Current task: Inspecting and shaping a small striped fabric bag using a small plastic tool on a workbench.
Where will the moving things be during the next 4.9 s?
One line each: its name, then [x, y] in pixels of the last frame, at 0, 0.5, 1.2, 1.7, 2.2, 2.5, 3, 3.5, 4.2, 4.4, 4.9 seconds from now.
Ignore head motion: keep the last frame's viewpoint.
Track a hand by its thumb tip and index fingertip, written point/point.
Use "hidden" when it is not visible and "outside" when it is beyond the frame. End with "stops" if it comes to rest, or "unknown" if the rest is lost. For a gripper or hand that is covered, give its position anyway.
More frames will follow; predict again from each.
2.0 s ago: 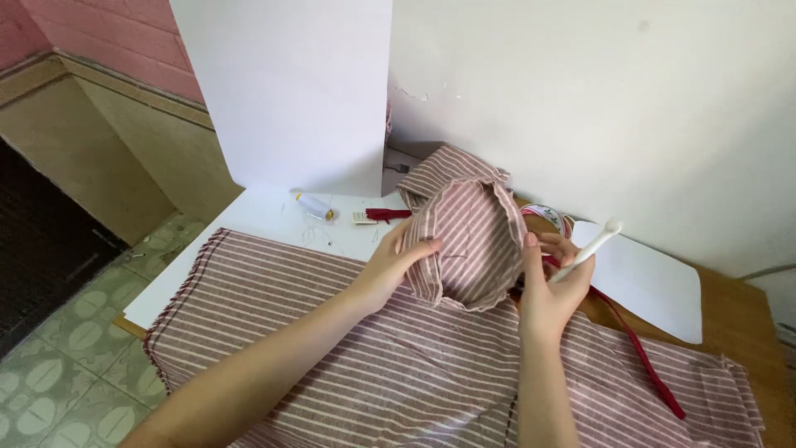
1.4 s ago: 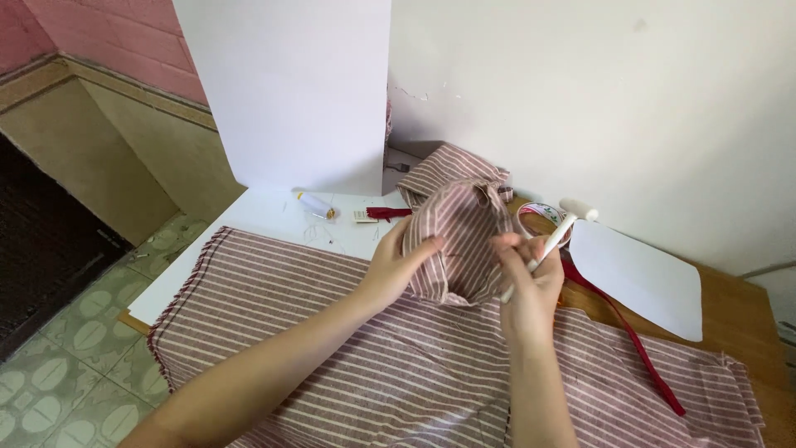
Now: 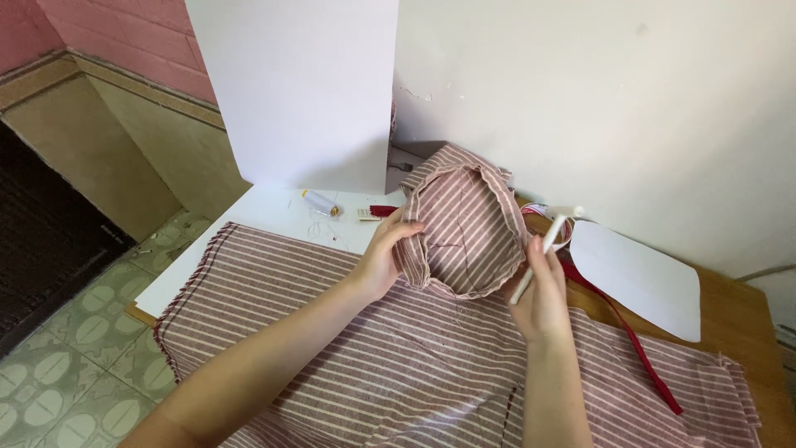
small round striped fabric bag: [464, 231] [489, 240] [500, 240] [470, 229] [446, 230] [475, 273] [490, 231] [427, 243] [450, 246] [429, 238] [441, 261]
small white plastic mallet: [544, 249] [570, 242] [573, 246] [640, 232] [743, 167] [623, 146] [721, 158] [754, 167] [613, 150] [604, 153] [561, 157]
left hand: [424, 226]/[426, 201] [480, 219]/[465, 194] [573, 104]/[578, 130] [513, 129]/[541, 136] [515, 106]/[548, 113] [550, 121]/[590, 127] [526, 111]/[560, 97] [496, 107]/[530, 110] [494, 94]/[530, 105] [499, 94]/[535, 105] [510, 96]/[546, 111]
right hand: [534, 237]/[524, 234] [518, 239]/[536, 246] [526, 234]/[532, 238] [627, 231]/[605, 221] [680, 209]/[627, 221] [547, 195]/[580, 197] [614, 196]/[675, 219] [643, 205]/[699, 228] [534, 185]/[543, 188] [529, 184]/[539, 184] [506, 188]/[532, 200]

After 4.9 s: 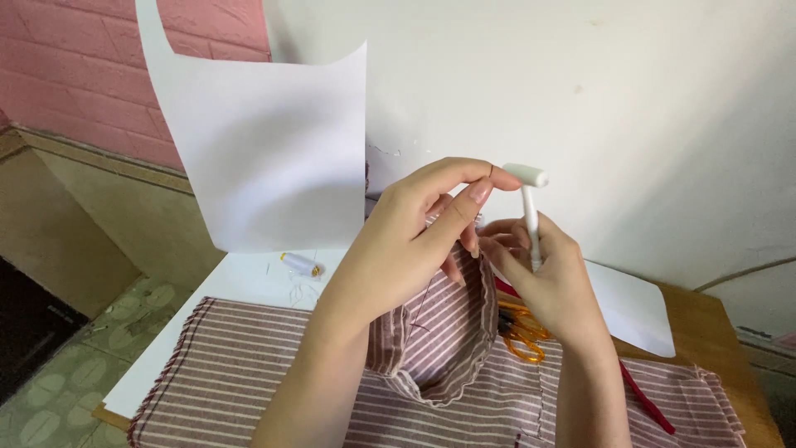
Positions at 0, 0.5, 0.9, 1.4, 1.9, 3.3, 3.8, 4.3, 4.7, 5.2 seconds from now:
small round striped fabric bag: [438, 329] [448, 319] [461, 327] [468, 316] [487, 327] [477, 314] [483, 315] [488, 324] [481, 321] [498, 313]
small white plastic mallet: [531, 214] [567, 208] [599, 215] [650, 214] [601, 213] [575, 216] [594, 210] [580, 216] [593, 208] [624, 204]
left hand: [488, 185]/[519, 191] [489, 186]/[515, 191] [497, 193]/[528, 196] [520, 207]/[544, 213] [525, 207]/[556, 211] [535, 204]/[560, 205] [535, 205]/[558, 207] [540, 208]/[561, 209] [536, 206]/[559, 208] [533, 202]/[558, 206]
right hand: [485, 245]/[511, 254] [508, 246]/[516, 249] [533, 245]/[582, 250] [562, 248]/[623, 252] [548, 249]/[549, 244] [524, 252]/[533, 247] [532, 254]/[573, 253] [527, 257]/[545, 257] [533, 254]/[582, 251] [566, 236]/[603, 243]

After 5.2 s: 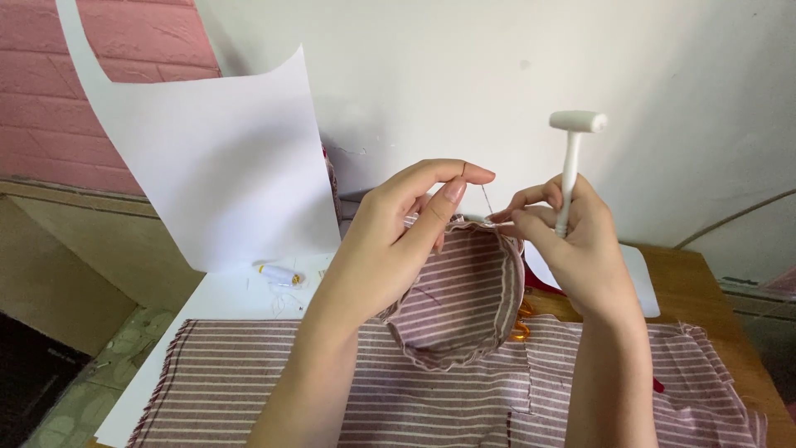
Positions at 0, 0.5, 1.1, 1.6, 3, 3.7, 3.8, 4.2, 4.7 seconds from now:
small round striped fabric bag: [455, 296] [473, 297] [447, 293] [435, 310] [428, 291] [405, 373] [415, 387] [388, 434] [388, 434]
small white plastic mallet: [570, 172] [617, 171] [520, 192] [515, 189] [509, 218] [607, 367] [603, 375] [604, 383] [596, 383]
left hand: [460, 182]/[493, 183] [459, 183]/[493, 182] [464, 187]/[495, 187] [464, 187]/[496, 183] [457, 180]/[470, 128] [438, 242]/[463, 218] [438, 255]/[465, 235] [411, 324]/[427, 325] outside/[375, 439]
right hand: [520, 211]/[554, 213] [563, 205]/[593, 199] [476, 245]/[478, 205] [469, 229]/[476, 213] [472, 285]/[462, 252] [583, 401]/[579, 378] [581, 406]/[572, 388] [588, 412]/[573, 392] [602, 405]/[576, 426]

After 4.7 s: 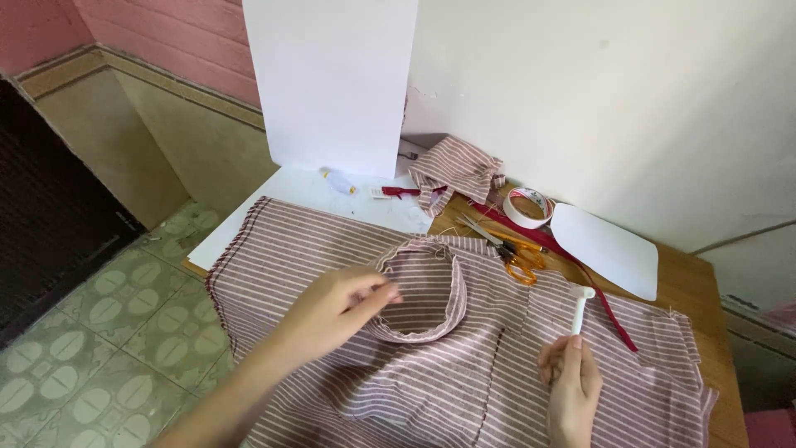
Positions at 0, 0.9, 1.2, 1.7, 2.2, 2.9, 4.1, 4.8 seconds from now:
small round striped fabric bag: [417, 290] [407, 287] [406, 289] [421, 347] [422, 347] [415, 297] stops
small white plastic mallet: [578, 317] [541, 323] [496, 313] [503, 322] stops
large white paper pattern sheet: [331, 78] [331, 78] [331, 78] [331, 78] [331, 78] [331, 78] [634, 171] [611, 163]
left hand: [393, 296]/[400, 299] [356, 279]/[364, 263] [349, 284]/[358, 260] [356, 340]/[363, 297] [363, 348]/[367, 303] [270, 100]/[231, 67] [555, 151]/[550, 147] [552, 148]/[548, 117]
right hand: [577, 337]/[552, 348] [533, 342]/[538, 329] [501, 339]/[521, 313] [472, 362]/[483, 337] [485, 375]/[496, 344] [514, 345]/[533, 329] [527, 349]/[527, 341] [524, 349]/[526, 338]

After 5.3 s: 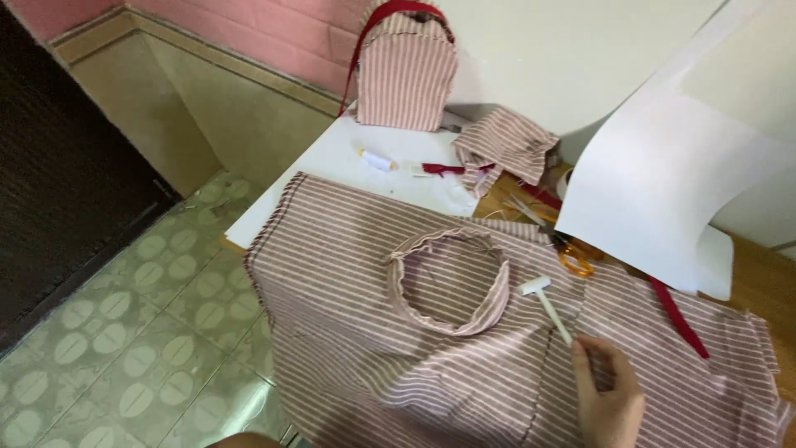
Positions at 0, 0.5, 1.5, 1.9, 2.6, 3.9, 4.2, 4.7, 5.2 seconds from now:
small round striped fabric bag: [449, 281] [449, 281] [449, 281] [449, 281] [448, 259] [469, 374] [451, 371] [392, 322] [392, 253]
right hand: [577, 348]/[581, 341] [567, 346]/[583, 335] [446, 343]/[471, 311] [508, 345]/[529, 337] [584, 368]/[591, 366] [500, 430]/[515, 368] [505, 419]/[504, 357] [566, 257]/[568, 241] [554, 253]/[559, 242]

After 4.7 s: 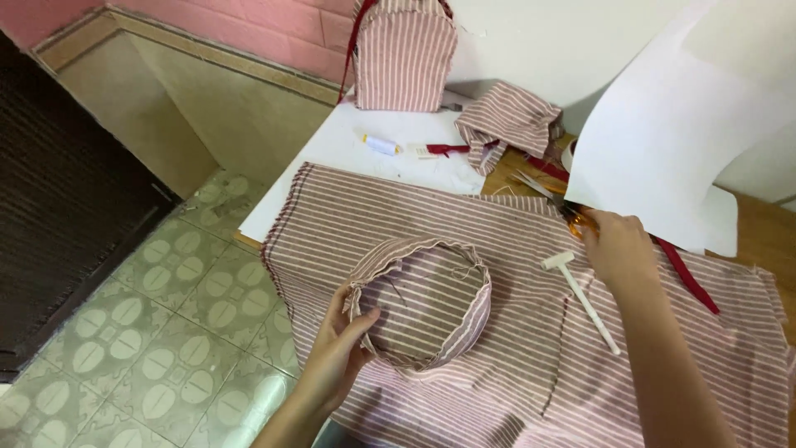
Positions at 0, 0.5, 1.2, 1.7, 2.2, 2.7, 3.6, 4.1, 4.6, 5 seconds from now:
small round striped fabric bag: [418, 305] [411, 237] [527, 168] [521, 166] [522, 159] [511, 152] [508, 159] [511, 152] [521, 177] [519, 193]
left hand: [379, 311]/[369, 278] [370, 242]/[347, 212] [483, 135]/[485, 122] [499, 148]/[490, 120] [496, 142]/[489, 112] [474, 141]/[479, 103] [464, 156]/[488, 121] [472, 147]/[480, 106] [491, 160]/[493, 123] [487, 158]/[489, 140]
right hand: [585, 228]/[586, 212] [573, 225]/[576, 214] [566, 177]/[583, 163] [539, 175]/[565, 157] [542, 169]/[570, 154] [542, 176]/[585, 138] [520, 188]/[530, 176] [615, 182]/[602, 181] [552, 178]/[580, 150] [557, 184]/[562, 170]

